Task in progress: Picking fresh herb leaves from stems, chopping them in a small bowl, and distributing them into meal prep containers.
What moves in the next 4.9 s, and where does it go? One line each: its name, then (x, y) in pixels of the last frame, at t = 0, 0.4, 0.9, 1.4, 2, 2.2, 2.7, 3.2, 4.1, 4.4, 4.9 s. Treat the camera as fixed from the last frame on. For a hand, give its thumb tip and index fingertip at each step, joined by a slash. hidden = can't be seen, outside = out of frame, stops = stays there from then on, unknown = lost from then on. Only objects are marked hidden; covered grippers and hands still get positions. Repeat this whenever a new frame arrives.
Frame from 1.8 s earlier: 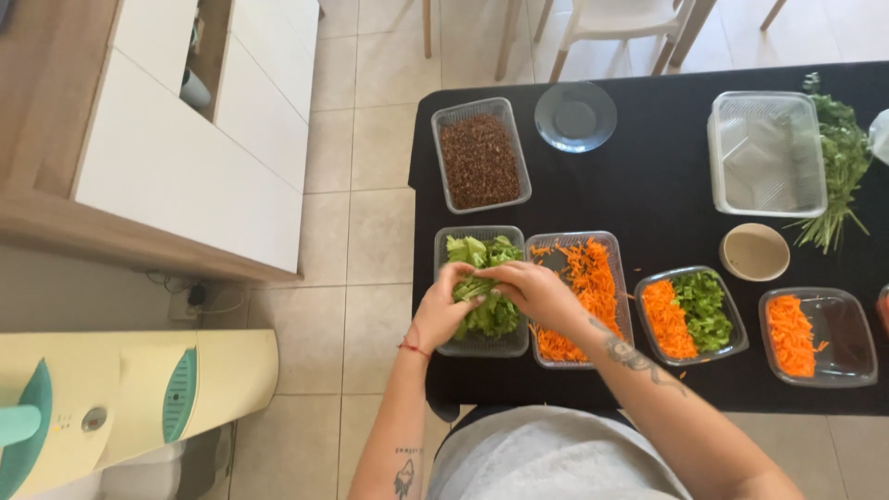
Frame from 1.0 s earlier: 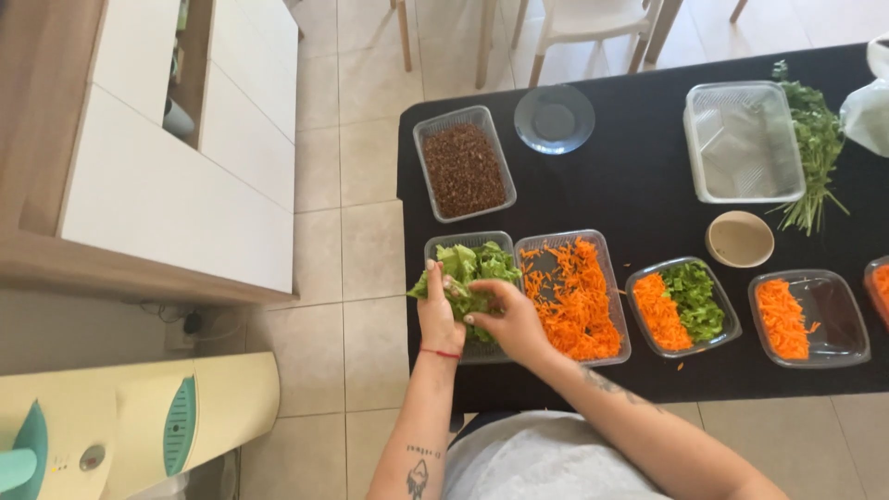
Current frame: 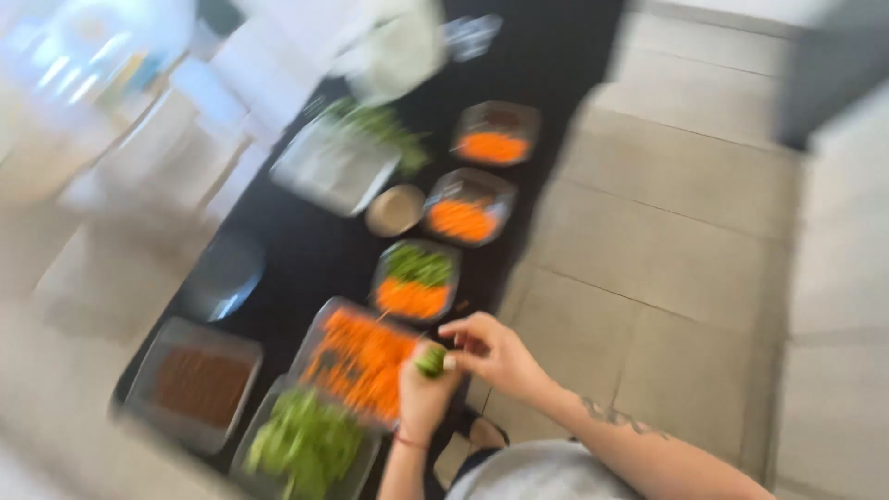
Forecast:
handful of green lettuce leaves: (432, 361) (793, 434) outside outside outside (724, 390) (421, 242) (525, 229) outside outside outside
small cream-handled knife: hidden hidden outside outside outside outside (755, 317) outside outside outside outside
small tan bowl: (396, 211) (396, 211) (396, 211) (396, 211) (396, 211) (396, 211) (395, 215) (530, 181) outside outside outside
left hand: (463, 362)/(451, 361) (804, 435)/(804, 427) outside outside outside (758, 387)/(729, 389) (433, 246)/(419, 240) (564, 250)/(566, 232) outside outside outside
right hand: (446, 359)/(441, 335) (828, 431)/(837, 425) outside outside outside outside (762, 342)/(756, 331) outside outside outside outside

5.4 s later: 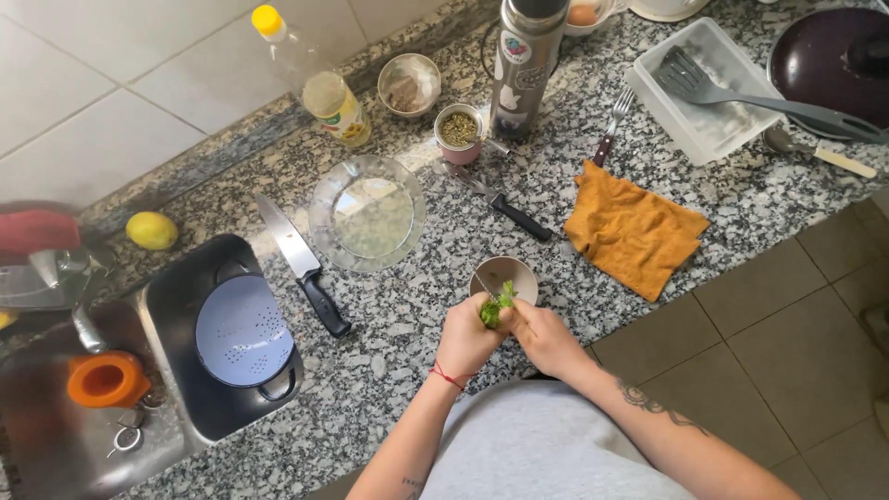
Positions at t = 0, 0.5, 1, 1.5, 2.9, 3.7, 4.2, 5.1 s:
handful of green lettuce leaves: (493, 308) (493, 303) (462, 316) (491, 309) (496, 304) (470, 318) (513, 325) (497, 310)
small cream-handled knife: (492, 296) (493, 300) (507, 300) (490, 302) (487, 301) (516, 314) (557, 277) (495, 291)
left hand: (508, 318)/(494, 321) (501, 316)/(496, 304) (484, 320)/(471, 327) (502, 328)/(492, 323) (505, 314)/(497, 318) (487, 319)/(475, 303) (531, 306)/(522, 318) (503, 314)/(507, 305)
right hand: (503, 304)/(507, 330) (495, 303)/(508, 339) (515, 289)/(521, 333) (482, 320)/(505, 328) (488, 319)/(504, 322) (527, 274)/(516, 328) (554, 291)/(566, 301) (493, 333)/(517, 309)

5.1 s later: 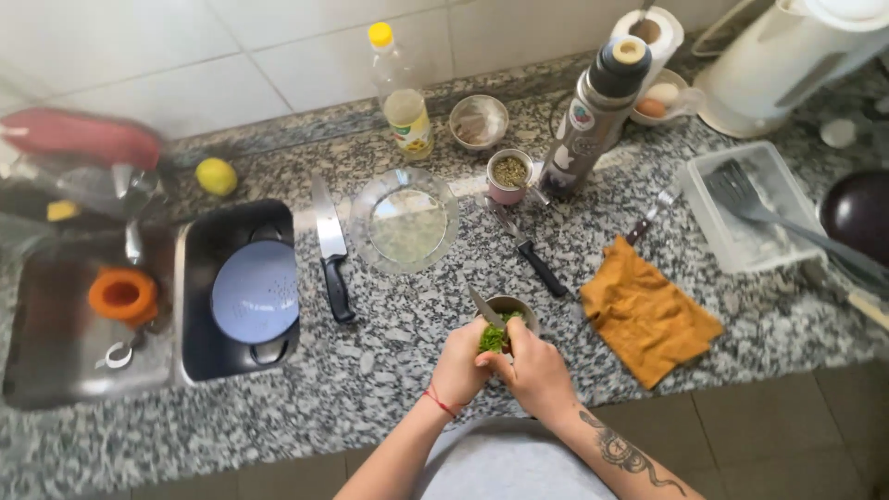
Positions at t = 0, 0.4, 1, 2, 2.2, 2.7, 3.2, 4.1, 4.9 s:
handful of green lettuce leaves: (492, 339) (492, 330) (499, 331) (500, 328) (502, 322) stops
small cream-handled knife: (496, 321) (484, 322) (490, 317) (500, 315) (491, 315) (491, 312) (502, 339) hidden hidden
left hand: (497, 344)/(503, 338) (491, 343)/(491, 335) (488, 354)/(500, 317) (482, 342)/(486, 348) (483, 338)/(479, 349) (484, 336)/(481, 345) (484, 327)/(478, 338) (483, 330)/(482, 339) (489, 332)/(489, 331)
right hand: (482, 357)/(511, 345) (482, 340)/(496, 347) (471, 340)/(497, 364) (487, 341)/(488, 347) (493, 335)/(494, 361) (486, 326)/(493, 350) (513, 320)/(498, 360) (504, 322)/(502, 368) (504, 324)/(487, 334)

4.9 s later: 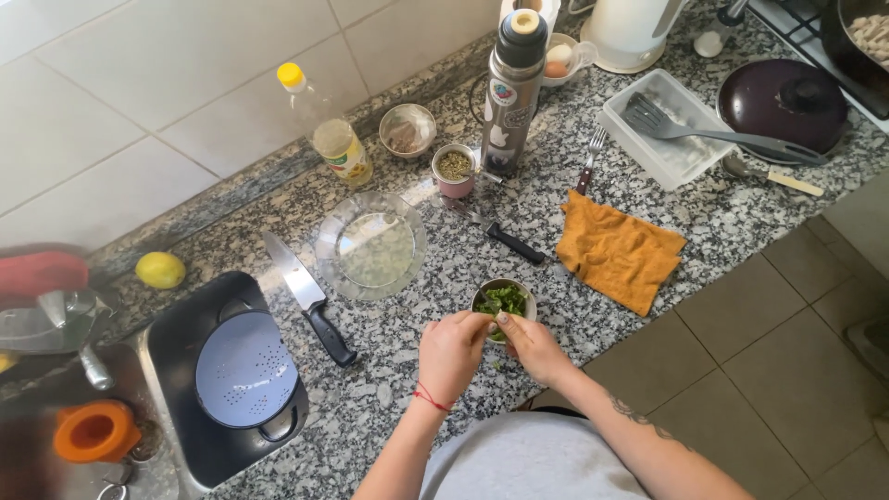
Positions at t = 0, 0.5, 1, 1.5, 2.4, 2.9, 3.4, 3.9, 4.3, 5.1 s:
handful of green lettuce leaves: (501, 304) (501, 302) (502, 309) (505, 307) (505, 307) (505, 307) (505, 307) (505, 307) (512, 312) outside
small cream-handled knife: hidden hidden (510, 302) (523, 304) (524, 297) (527, 302) (554, 300) (580, 288) (582, 310) hidden
small tan bowl: (503, 307) (503, 307) (503, 307) (503, 307) (503, 307) (503, 307) (503, 307) (503, 307) (509, 314) outside
left hand: (493, 323)/(493, 323) (495, 323)/(492, 327) (499, 327)/(492, 323) (497, 303)/(492, 298) (498, 329)/(493, 327) (498, 314)/(494, 300) (506, 317)/(495, 312) (493, 303)/(491, 301) (479, 313)/(485, 291) outside
right hand: (502, 312)/(489, 328) (499, 308)/(504, 348) (512, 311)/(534, 320) (545, 323)/(536, 306) (521, 321)/(527, 301) (529, 320)/(527, 300) (559, 309)/(545, 292) (593, 307)/(574, 294) (537, 327)/(536, 310) outside

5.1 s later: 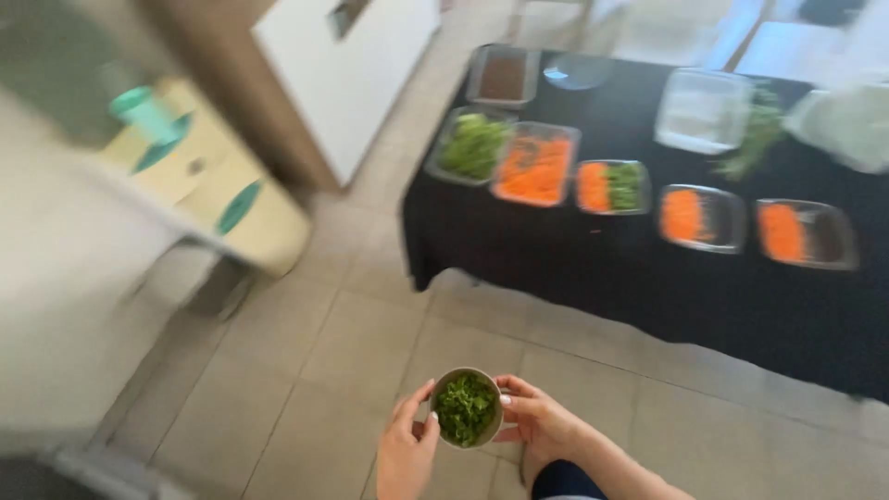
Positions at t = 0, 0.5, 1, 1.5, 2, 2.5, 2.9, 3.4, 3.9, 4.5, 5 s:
handful of green lettuce leaves: (465, 408) (681, 202) (647, 125) (657, 122) (664, 136) (652, 151) (658, 145) (668, 129) (696, 143) (700, 153) (698, 153)
small tan bowl: (465, 408) (683, 202) (664, 121) (671, 117) (676, 123) (677, 128) (683, 140) (683, 126) (719, 129) (726, 136) (725, 134)
left hand: (430, 413)/(431, 380) (596, 255)/(595, 242) (612, 171)/(607, 158) (613, 157)/(622, 151) (643, 147)/(651, 135) (638, 163)/(644, 152) (650, 138)/(655, 128) (673, 116)/(674, 105) (639, 170)/(643, 160) (621, 151)/(640, 143) (627, 185)/(638, 167)
right hand: (499, 398)/(490, 382) (705, 214)/(708, 204) (655, 136)/(669, 122) (668, 127)/(677, 121) (680, 129)/(687, 127) (686, 133)/(689, 131) (702, 145)/(697, 145) (700, 134)/(695, 128) (743, 139)/(742, 136) (753, 145)/(751, 144) (752, 141)/(750, 143)

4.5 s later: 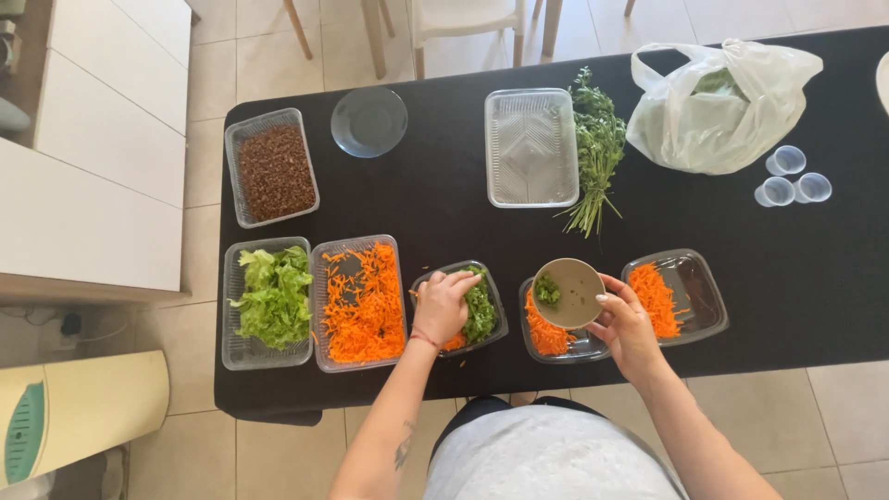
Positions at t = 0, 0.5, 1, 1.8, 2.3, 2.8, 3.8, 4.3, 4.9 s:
handful of green lettuce leaves: (547, 290) (545, 289) (541, 294) (495, 292) (544, 284) (551, 285) (477, 301) stops
small tan bowl: (568, 293) (566, 292) (560, 296) (511, 287) (565, 281) (574, 282) (523, 274) (563, 284) (568, 289)
left hand: (459, 301)/(478, 281) (482, 325)/(486, 304) (459, 297)/(472, 289) (487, 296)/(489, 293) (472, 332)/(473, 324) (482, 329)/(480, 323) (468, 290)/(467, 287) (467, 286)/(466, 282) (470, 295)/(466, 294)
right hand: (601, 299)/(598, 278) (598, 298)/(597, 277) (594, 302)/(591, 280) (533, 288)/(533, 268) (596, 289)/(595, 271) (609, 292)/(606, 275) (536, 283)/(547, 252) (588, 285)/(594, 265) (597, 290)/(598, 270)

